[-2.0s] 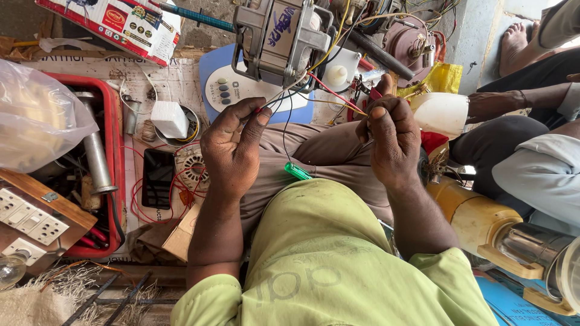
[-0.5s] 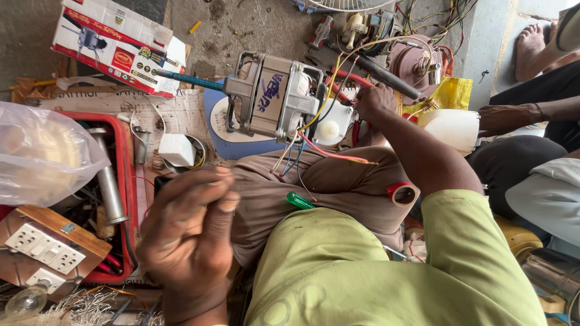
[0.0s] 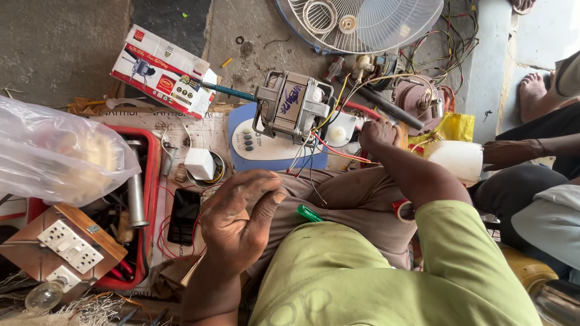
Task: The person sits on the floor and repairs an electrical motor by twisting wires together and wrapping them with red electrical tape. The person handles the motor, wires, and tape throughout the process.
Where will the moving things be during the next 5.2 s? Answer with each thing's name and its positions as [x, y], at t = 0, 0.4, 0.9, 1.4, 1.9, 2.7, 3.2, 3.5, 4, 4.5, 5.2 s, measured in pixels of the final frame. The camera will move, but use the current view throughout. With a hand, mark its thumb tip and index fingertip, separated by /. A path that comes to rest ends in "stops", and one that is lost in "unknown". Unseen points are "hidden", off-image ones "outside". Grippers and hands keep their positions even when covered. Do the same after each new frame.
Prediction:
small black capacitor with leads: hidden hidden [340, 216] [297, 253] [276, 182] [326, 151] [337, 157] [329, 148] [330, 155] stops
left hand: [281, 192]/[277, 180] [360, 228]/[352, 199] [358, 217]/[359, 204] [331, 247]/[318, 247] [316, 159]/[302, 165] [359, 143]/[352, 142] [366, 143]/[357, 146] [365, 138]/[350, 134] [371, 154]/[351, 123] [366, 154]/[345, 136] [365, 157]/[345, 137]
right hand: [363, 134]/[366, 129] [373, 170]/[375, 164] [370, 224]/[370, 211] [391, 129]/[397, 102] [396, 169]/[387, 159] [384, 139]/[382, 137] [387, 132]/[380, 117] [381, 150]/[379, 142] [403, 135]/[394, 119] [377, 148]/[379, 141] [389, 134]/[385, 129]

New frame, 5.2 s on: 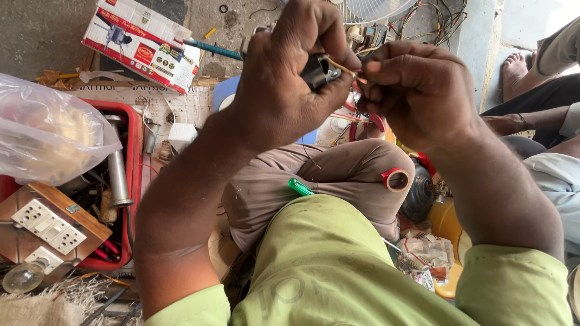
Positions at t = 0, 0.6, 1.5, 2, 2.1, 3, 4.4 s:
small black capacitor with leads: [315, 72] [313, 68] [285, 68] [297, 73] [304, 66] [326, 69] [328, 66]
bunch of coloured motor wires: [339, 116] [339, 116] [324, 106] [333, 100] [337, 98] [356, 99] [347, 101]
left hand: [351, 74]/[330, 39] [350, 71]/[332, 36] [322, 59]/[311, 58] [335, 51]/[345, 38] [342, 42]/[343, 35] [354, 52]/[352, 42] [348, 59]/[353, 51]
right hand: [375, 62]/[371, 59] [359, 80]/[359, 71] [351, 43]/[341, 24] [377, 55]/[379, 47] [375, 63]/[384, 55] [388, 47]/[386, 45] [385, 60]/[385, 35]

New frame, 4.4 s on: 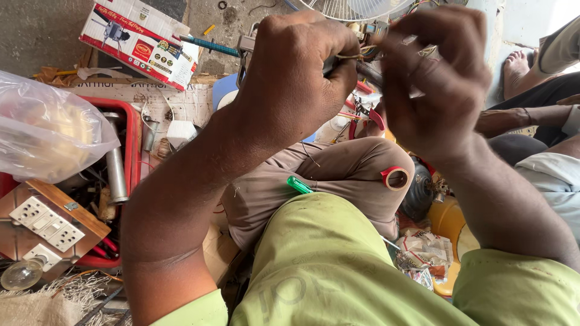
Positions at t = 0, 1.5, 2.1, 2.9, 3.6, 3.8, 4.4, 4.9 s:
small black capacitor with leads: [329, 65] [332, 66] [324, 62] [331, 70] [331, 74] [322, 67] [287, 51] [297, 66]
bunch of coloured motor wires: [348, 101] [348, 105] [337, 105] [347, 108] [347, 111] [341, 113] [316, 101] [337, 104]
left hand: [349, 59]/[354, 51] [350, 58]/[360, 43] [347, 51]/[354, 39] [357, 64]/[361, 51] [355, 64]/[360, 55] [354, 55]/[356, 44] [332, 36]/[332, 28] [338, 61]/[343, 48]
right hand: [388, 60]/[387, 34] [372, 49]/[379, 43] [367, 58]/[373, 42] [375, 57]/[380, 53] [375, 56]/[375, 60] [405, 59]/[386, 57] [320, 159]/[315, 150] [382, 118]/[377, 114]

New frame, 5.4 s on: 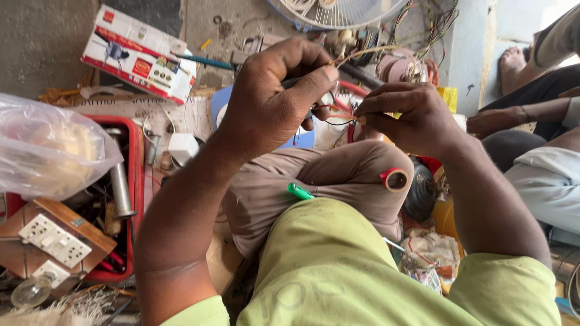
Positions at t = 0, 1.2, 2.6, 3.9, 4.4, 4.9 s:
small black capacitor with leads: [292, 83] [324, 116] [323, 121] [324, 120] hidden hidden
bunch of coloured motor wires: [333, 114] [340, 115] [346, 119] [339, 119] [308, 118] [308, 118]
left hand: [328, 75]/[330, 73] [339, 117]/[340, 111] [340, 118]/[335, 115] [345, 117]/[343, 102] [360, 152]/[377, 76] [313, 190]/[320, 166]
right hand: [366, 117]/[358, 108] [354, 111]/[351, 103] [368, 100]/[359, 89] [367, 109]/[360, 100] [427, 72]/[432, 65] [407, 72]/[406, 67]

